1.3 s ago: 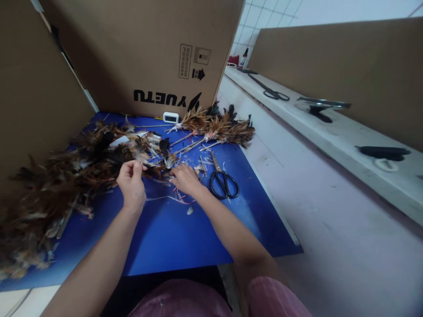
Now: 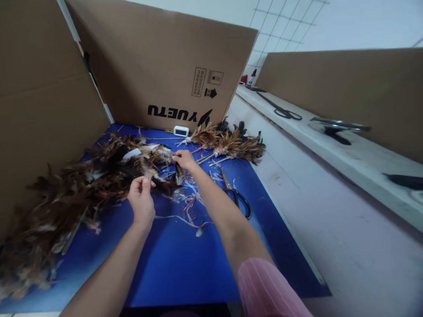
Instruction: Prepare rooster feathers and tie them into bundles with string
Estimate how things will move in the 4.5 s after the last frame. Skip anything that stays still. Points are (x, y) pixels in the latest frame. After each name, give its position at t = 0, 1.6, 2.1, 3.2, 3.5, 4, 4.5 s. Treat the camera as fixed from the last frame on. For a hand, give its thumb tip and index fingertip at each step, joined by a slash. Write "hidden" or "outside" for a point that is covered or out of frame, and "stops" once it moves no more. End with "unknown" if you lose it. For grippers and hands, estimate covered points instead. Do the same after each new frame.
small tan feather tuft: (147, 173) (155, 175) (163, 178) stops
long black feather bundle: (130, 170) (137, 172) (135, 179) stops
left hand: (147, 178)/(148, 180) (155, 180)/(156, 182) (164, 182)/(165, 186) stops
right hand: (173, 158)/(173, 160) (155, 171)/(153, 169) (166, 154)/(161, 153) (170, 159)/(172, 154) (169, 158)/(170, 154) (160, 155)/(161, 155) (171, 153)/(171, 155)

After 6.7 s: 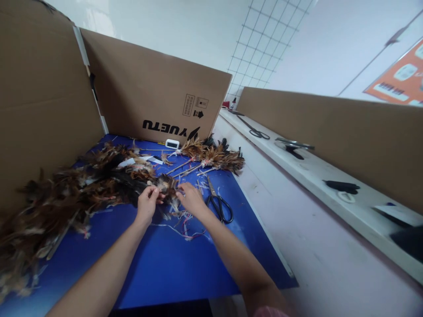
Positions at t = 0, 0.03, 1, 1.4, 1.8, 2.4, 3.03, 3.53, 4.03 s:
small tan feather tuft: (160, 186) (160, 186) (142, 175) (135, 171) (133, 167) (176, 189) (129, 179) (137, 220) (147, 269)
red string: (188, 229) (188, 229) (188, 229) (188, 229) (188, 229) (188, 229) (188, 229) (150, 242) (121, 209)
right hand: (179, 193)/(177, 189) (179, 196)/(177, 191) (163, 242)/(164, 231) (164, 240)/(166, 227) (169, 228)/(175, 210) (162, 243)/(162, 224) (181, 210)/(190, 194) (147, 211)/(157, 195) (185, 196)/(183, 189)

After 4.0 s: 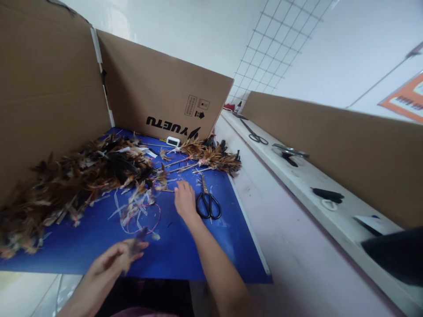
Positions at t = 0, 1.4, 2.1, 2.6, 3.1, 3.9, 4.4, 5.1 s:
small tan feather tuft: (134, 244) (126, 173) (148, 167) (146, 170) (145, 171) (148, 173) (152, 164) (139, 148)
left hand: (134, 253)/(139, 253) (127, 180)/(124, 184) (150, 173)/(147, 176) (148, 177)/(144, 180) (149, 178)/(144, 182) (151, 179)/(147, 181) (151, 170)/(147, 172) (142, 154)/(139, 155)
right hand: (177, 189)/(176, 182) (136, 228)/(137, 223) (149, 201)/(150, 193) (165, 187)/(164, 190) (174, 184)/(171, 181) (182, 187)/(179, 184) (177, 190)/(173, 187) (176, 190)/(173, 188)

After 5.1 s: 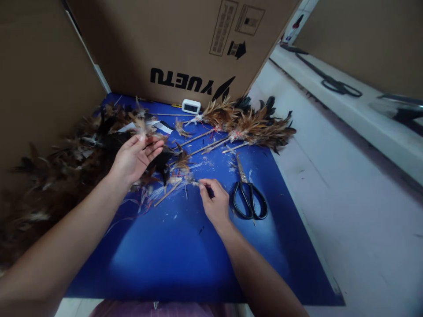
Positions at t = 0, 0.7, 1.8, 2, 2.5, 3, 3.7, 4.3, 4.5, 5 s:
small tan feather tuft: (141, 129) (122, 157) (122, 156) (117, 156) (115, 156) (136, 164) (184, 207) (179, 195) (176, 192) (174, 191)
small gray downy feather: hidden hidden hidden (189, 194) (189, 194) (193, 188) (190, 212) (186, 209) (188, 201) (198, 194)
reddish brown feather: hidden hidden (204, 157) (205, 156) (159, 148) stops
left hand: (148, 138)/(145, 140) (129, 167)/(126, 172) (127, 167)/(123, 171) (123, 165)/(120, 170) (124, 166)/(120, 171) (139, 174)/(135, 179) (181, 208)/(179, 210) (177, 201)/(172, 206) (176, 200)/(170, 205) (173, 197)/(167, 199)
right hand: (204, 186)/(199, 183) (163, 182)/(168, 178) (210, 160)/(210, 160) (211, 156)/(213, 157) (179, 150)/(176, 150) (198, 186)/(196, 187) (185, 209)/(189, 211) (190, 202)/(190, 199) (194, 200)/(192, 196) (206, 189)/(202, 183)

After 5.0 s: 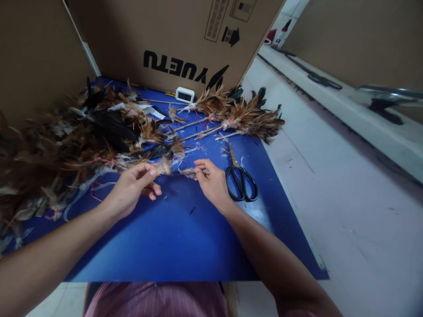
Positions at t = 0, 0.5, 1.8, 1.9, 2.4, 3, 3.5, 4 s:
small tan feather tuft: (163, 166) (100, 128) (81, 120) (79, 119) (80, 120) (73, 118) (80, 120) (113, 130)
red string: (100, 188) (100, 188) (100, 188) (100, 188) (100, 188) (112, 175) (139, 160) (155, 159)
left hand: (162, 171)/(156, 176) (109, 141)/(105, 146) (93, 130)/(87, 136) (92, 131)/(87, 136) (89, 132)/(84, 135) (84, 132)/(79, 134) (90, 133)/(87, 136) (116, 141)/(115, 145)
right hand: (198, 170)/(193, 164) (176, 175)/(169, 175) (160, 111)/(157, 110) (154, 121)/(150, 121) (131, 168)/(132, 171) (121, 169)/(122, 169) (156, 154)/(157, 155) (166, 152)/(167, 152)

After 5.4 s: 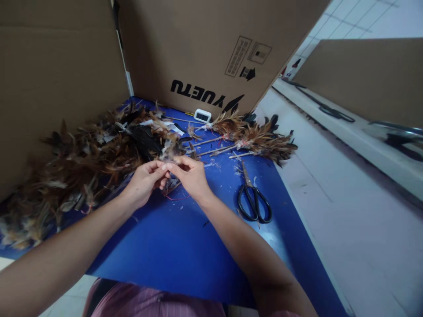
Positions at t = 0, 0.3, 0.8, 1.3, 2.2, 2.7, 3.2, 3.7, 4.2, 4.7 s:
small tan feather tuft: (170, 155) (177, 165) (189, 182) (195, 186) (159, 152) (163, 157) (150, 144) (137, 136) (136, 134) (155, 148)
short dark feather bunch: (177, 164) (177, 164) (177, 164) (177, 164) (177, 164) (180, 153) (200, 144) (185, 147) stops
red string: (169, 188) (171, 180) (175, 169) (178, 175) (178, 184) (176, 194) stops
left hand: (172, 166)/(167, 173) (177, 173)/(173, 182) (190, 190)/(184, 196) (191, 192)/(185, 198) (157, 158)/(155, 161) (160, 165)/(159, 166) (149, 154)/(149, 155) (141, 144)/(137, 146) (138, 143)/(137, 144) (157, 158)/(153, 160)
right hand: (167, 165)/(169, 167) (174, 171)/(177, 176) (186, 187)/(186, 189) (191, 190)/(191, 192) (191, 185)/(185, 188) (169, 160)/(171, 165) (191, 150)/(193, 156) (171, 163)/(168, 161) (165, 162)/(165, 165) (171, 155)/(171, 156)

